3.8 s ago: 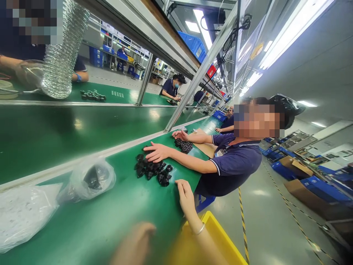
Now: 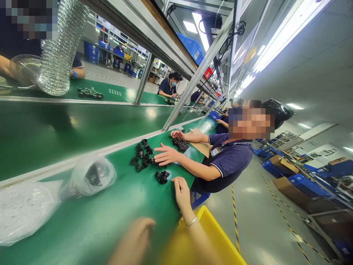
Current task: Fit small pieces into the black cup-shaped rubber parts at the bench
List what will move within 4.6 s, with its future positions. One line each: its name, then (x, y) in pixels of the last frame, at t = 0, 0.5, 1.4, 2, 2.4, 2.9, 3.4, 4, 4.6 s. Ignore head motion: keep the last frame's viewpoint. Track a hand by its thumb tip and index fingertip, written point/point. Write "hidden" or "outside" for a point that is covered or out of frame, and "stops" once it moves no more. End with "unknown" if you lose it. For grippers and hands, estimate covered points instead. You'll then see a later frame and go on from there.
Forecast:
small bunch of black rubber cups: (162, 177) (162, 177) (153, 178) (144, 191) (136, 203) (102, 250) (122, 213) (133, 197) (133, 197)
left hand: (151, 229)/(159, 227) (153, 228)/(161, 228) (151, 229)/(159, 230) (148, 239)/(156, 236) outside unknown
right hand: (177, 180)/(172, 182) (178, 180)/(172, 182) (151, 184)/(152, 171) (122, 209)/(121, 197) (143, 181)/(136, 178) outside (114, 220)/(122, 198) outside outside

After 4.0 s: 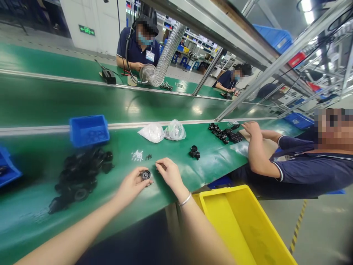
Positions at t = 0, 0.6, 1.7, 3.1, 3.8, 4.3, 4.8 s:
black cup-shaped rubber part: (145, 175) (142, 173) (142, 174) (141, 172) (179, 160) (185, 151) (184, 149)
left hand: (150, 179)/(148, 171) (147, 176)/(146, 169) (145, 178)/(146, 169) (144, 177)/(145, 168) (183, 158)/(182, 158) (192, 154)/(190, 146) (102, 177)/(98, 158)
right hand: (158, 165)/(155, 165) (146, 160)/(145, 162) (145, 172)/(144, 174) (148, 181)/(141, 170) (199, 159)/(201, 146) (198, 160)/(197, 145) (180, 156)/(180, 147)

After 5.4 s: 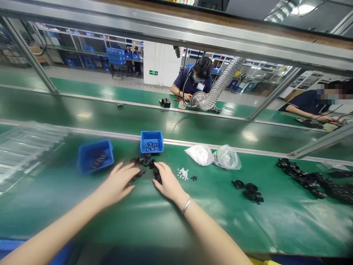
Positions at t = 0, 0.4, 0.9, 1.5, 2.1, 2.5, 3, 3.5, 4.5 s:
handful of black rubber cups: (157, 174) (167, 187) (174, 189) (175, 191) (189, 197) (190, 196) (192, 197) stops
pair of black rubber cups: hidden (154, 164) (161, 169) (168, 181) (176, 185) (180, 188) stops
pair of black rubber cups: hidden hidden hidden hidden hidden hidden hidden (158, 173) (169, 178)
left hand: (132, 184)/(140, 171) (152, 172)/(155, 160) (155, 174)/(157, 171) (162, 186)/(167, 183) (171, 189)/(172, 177) (149, 163)/(152, 156) (157, 167)/(160, 164) (160, 178)/(165, 162) (167, 194)/(175, 177)
right hand: (156, 181)/(155, 163) (164, 192)/(161, 179) (169, 197)/(172, 177) (170, 197)/(171, 186) (188, 201)/(187, 192) (187, 203)/(187, 188) (187, 203)/(188, 188) (187, 203)/(188, 187) (189, 200)/(189, 191)

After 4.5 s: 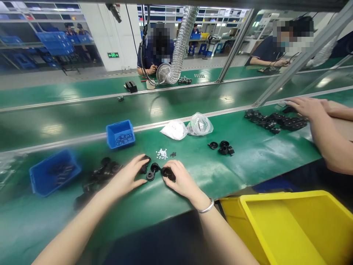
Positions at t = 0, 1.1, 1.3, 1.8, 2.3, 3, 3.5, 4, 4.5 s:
handful of black rubber cups: (168, 174) (171, 173) (172, 172) (173, 170) (174, 167) (173, 169) (175, 169) stops
pair of black rubber cups: (153, 172) (153, 172) (153, 172) (159, 173) (160, 171) (161, 169) (161, 169) hidden hidden
pair of black rubber cups: (145, 164) (147, 165) (147, 165) (147, 165) (149, 168) (154, 168) (154, 168) hidden hidden
pair of black rubber cups: hidden hidden hidden hidden (118, 164) (146, 165) (146, 165) (146, 165) (126, 168)
left hand: (145, 179)/(149, 160) (118, 168)/(121, 164) (120, 167)/(123, 165) (122, 167)/(125, 165) (120, 169)/(122, 155) (130, 160)/(130, 148) (126, 169)/(129, 161) (88, 186)/(84, 167) (99, 193)/(101, 181)
right hand: (166, 176)/(164, 168) (170, 175)/(167, 169) (162, 175)/(162, 162) (155, 175)/(155, 168) (146, 177)/(144, 167) (167, 170)/(164, 163) (168, 171)/(166, 164) (144, 178)/(137, 163) (129, 185)/(123, 172)

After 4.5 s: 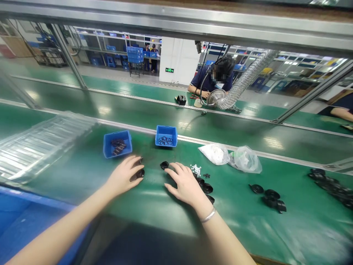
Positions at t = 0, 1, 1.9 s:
pair of black rubber cups: (165, 166) (167, 175) (167, 175)
left hand: (140, 177)/(144, 167) (140, 178)/(143, 171) (127, 178)/(130, 168)
right hand: (167, 183)/(165, 169) (179, 196)/(181, 180) (173, 228)/(161, 224)

